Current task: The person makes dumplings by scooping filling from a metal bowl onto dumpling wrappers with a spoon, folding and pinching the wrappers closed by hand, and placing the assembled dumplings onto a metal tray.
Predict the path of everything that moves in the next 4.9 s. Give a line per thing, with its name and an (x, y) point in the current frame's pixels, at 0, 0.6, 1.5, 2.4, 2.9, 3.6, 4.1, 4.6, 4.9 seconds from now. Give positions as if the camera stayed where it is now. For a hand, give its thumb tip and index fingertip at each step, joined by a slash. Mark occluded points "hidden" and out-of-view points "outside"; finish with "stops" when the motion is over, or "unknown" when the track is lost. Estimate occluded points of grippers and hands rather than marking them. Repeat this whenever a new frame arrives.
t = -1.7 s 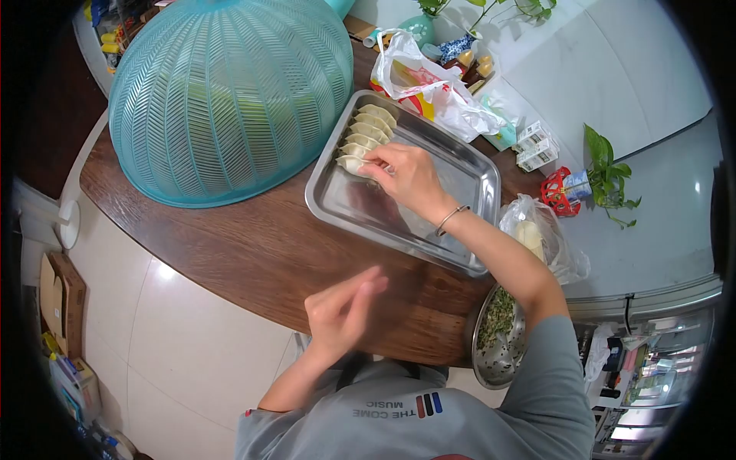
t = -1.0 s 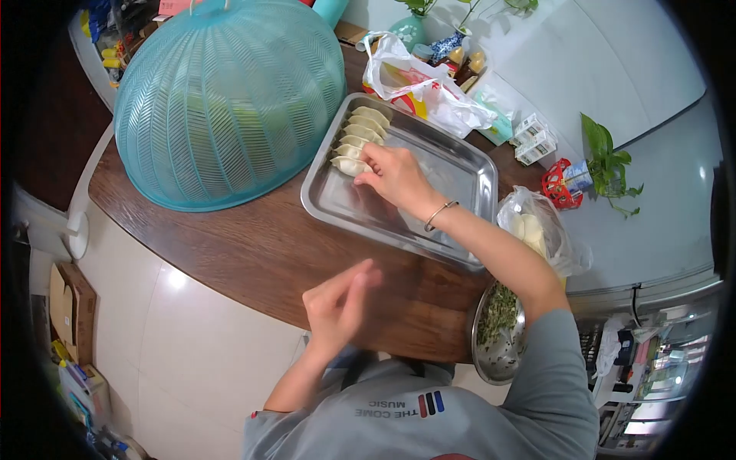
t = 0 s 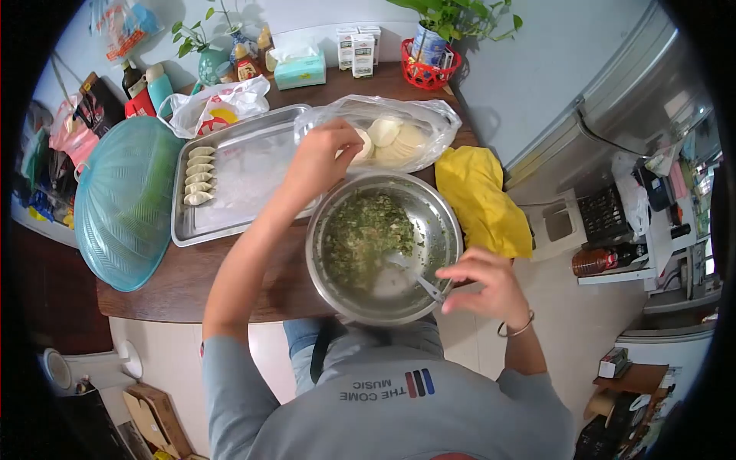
round dumpling wrapper: (360, 145) (363, 143) (361, 142) (356, 167) (313, 239) (355, 343) (365, 337) (373, 342) (370, 331)
metal spoon: (417, 279) (414, 279) (414, 278) (406, 267) (401, 264) (412, 248) (417, 271) (415, 270) (432, 237)
left hand: (355, 148)/(358, 141) (363, 155)/(357, 145) (351, 140)/(353, 136) (355, 168)/(347, 151) (316, 236)/(313, 212) (355, 342)/(360, 333) (364, 335)/(371, 325) (373, 344)/(379, 335) (353, 318)/(371, 319)
right hand: (443, 303)/(445, 273) (450, 328)/(446, 291) (446, 322)/(445, 289) (426, 285)/(428, 275) (418, 282)/(413, 268) (433, 275)/(421, 268) (438, 290)/(427, 287) (420, 256)/(414, 267) (450, 220)/(438, 229)

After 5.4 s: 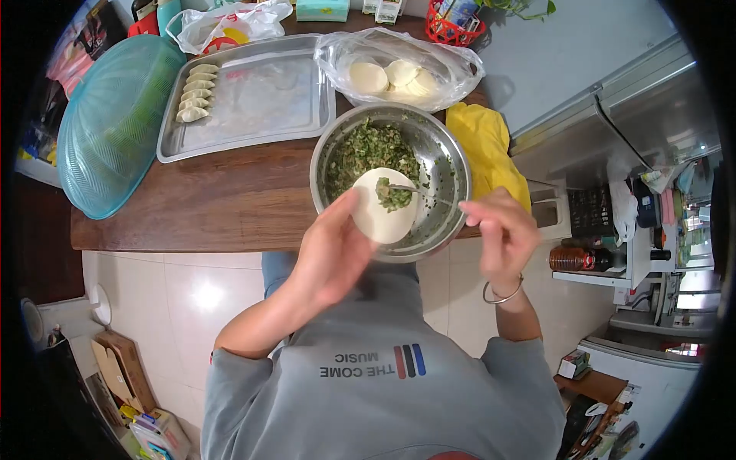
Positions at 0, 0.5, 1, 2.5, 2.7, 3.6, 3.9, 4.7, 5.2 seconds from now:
round dumpling wrapper: (383, 206) (375, 190) (374, 187) (335, 186) (333, 185) (363, 188) (362, 187) (347, 184) (354, 199)
metal spoon: (428, 195) (398, 213) (411, 201) (433, 217) (432, 197) (408, 181) (395, 197) (418, 209) (418, 216)
left hand: (349, 187)/(378, 183) (332, 174)/(363, 169) (334, 176)/(365, 173) (296, 182)/(326, 172) (294, 179)/(325, 170) (321, 169)/(356, 166) (326, 170)/(358, 167) (330, 173)/(353, 165) (368, 223)/(355, 174)
right hand: (475, 216)/(467, 203) (417, 257)/(412, 244) (431, 247)/(431, 232) (447, 193)/(443, 203) (451, 166)/(443, 180) (437, 217)/(439, 196) (413, 248)/(406, 232) (447, 227)/(444, 213) (435, 246)/(432, 224)

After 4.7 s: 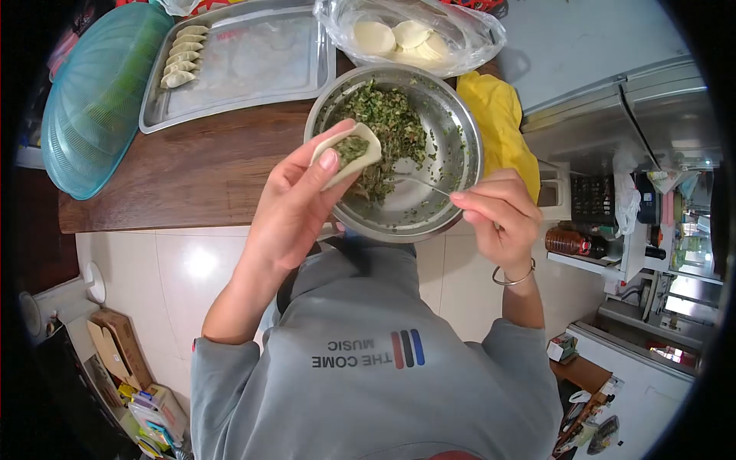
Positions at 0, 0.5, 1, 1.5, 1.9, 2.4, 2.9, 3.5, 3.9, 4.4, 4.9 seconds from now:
round dumpling wrapper: (347, 154) (354, 170) (391, 193) (389, 198) (391, 197) (385, 200) (384, 200) (386, 204) (386, 203) (378, 201) (376, 197)
metal spoon: (425, 184) (423, 191) (408, 167) stops
left hand: (328, 141)/(354, 131) (370, 199)/(357, 142) (408, 214)/(407, 176) (408, 206)/(404, 182) (394, 210)/(390, 174) (394, 213)/(395, 181) (388, 216)/(387, 178) (399, 215)/(400, 182) (387, 211)/(384, 153) (397, 212)/(386, 152) (388, 205)/(378, 143)
right hand: (460, 208)/(459, 194) (442, 226)/(441, 202) (412, 212)/(427, 173) (419, 206)/(425, 183) (424, 202)/(431, 188) (409, 208)/(413, 181) (415, 202)/(424, 186) (410, 205)/(415, 194) (399, 228)/(408, 182) (399, 204)/(403, 194) (387, 211)/(391, 182)

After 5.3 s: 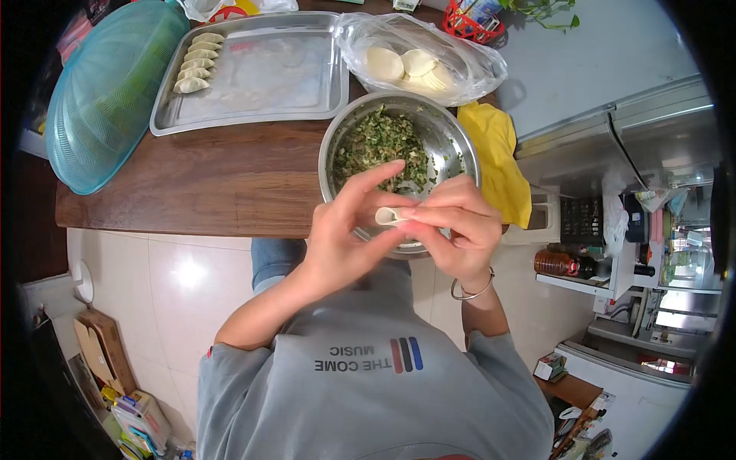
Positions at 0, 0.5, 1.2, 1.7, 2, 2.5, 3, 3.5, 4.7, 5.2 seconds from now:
round dumpling wrapper: (390, 216) (387, 215) (393, 203) (397, 195) (404, 198) (410, 203) (410, 208) (405, 205) (399, 197) (381, 186)
left hand: (402, 229)/(394, 163) (399, 222)/(391, 153) (394, 220)/(379, 142) (403, 206)/(400, 186) (401, 202)/(405, 189) (380, 191)/(382, 190) (393, 186)/(401, 181) (392, 188)/(399, 183) (410, 193)/(413, 172) (398, 187)/(396, 176)
right hand: (402, 227)/(411, 209) (396, 221)/(401, 209) (384, 218)/(391, 205) (431, 188)/(432, 189) (425, 186)/(435, 188) (436, 182)/(432, 192) (424, 186)/(431, 194) (415, 186)/(428, 192) (419, 186)/(427, 189) (414, 201)/(421, 192)

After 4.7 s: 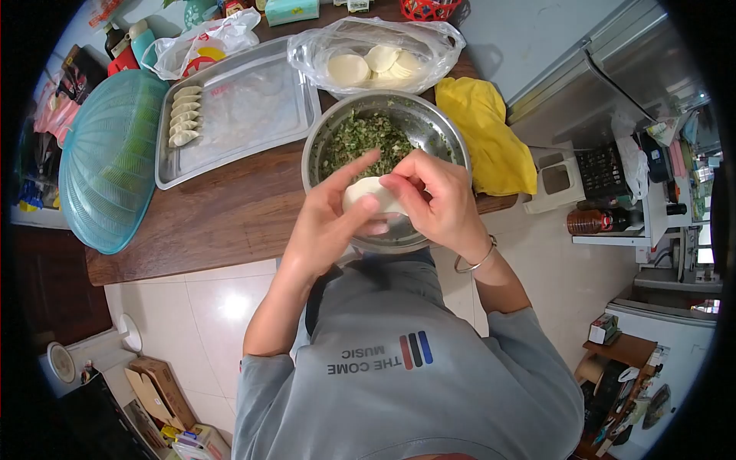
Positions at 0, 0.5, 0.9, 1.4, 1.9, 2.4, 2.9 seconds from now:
round dumpling wrapper: (371, 194) (352, 189) (352, 192) (358, 190) (353, 197) (362, 196) (366, 193)
left hand: (378, 189)/(383, 167) (368, 185)/(366, 176) (374, 191)/(374, 182) (361, 186)/(354, 173) (357, 193)/(351, 182) (363, 196)/(369, 184) (379, 207)/(355, 162)
right hand: (387, 180)/(398, 181) (385, 195)/(392, 185) (387, 190)/(394, 182) (390, 186)/(394, 180) (374, 198)/(379, 184) (377, 195)/(380, 174) (384, 193)/(387, 174)

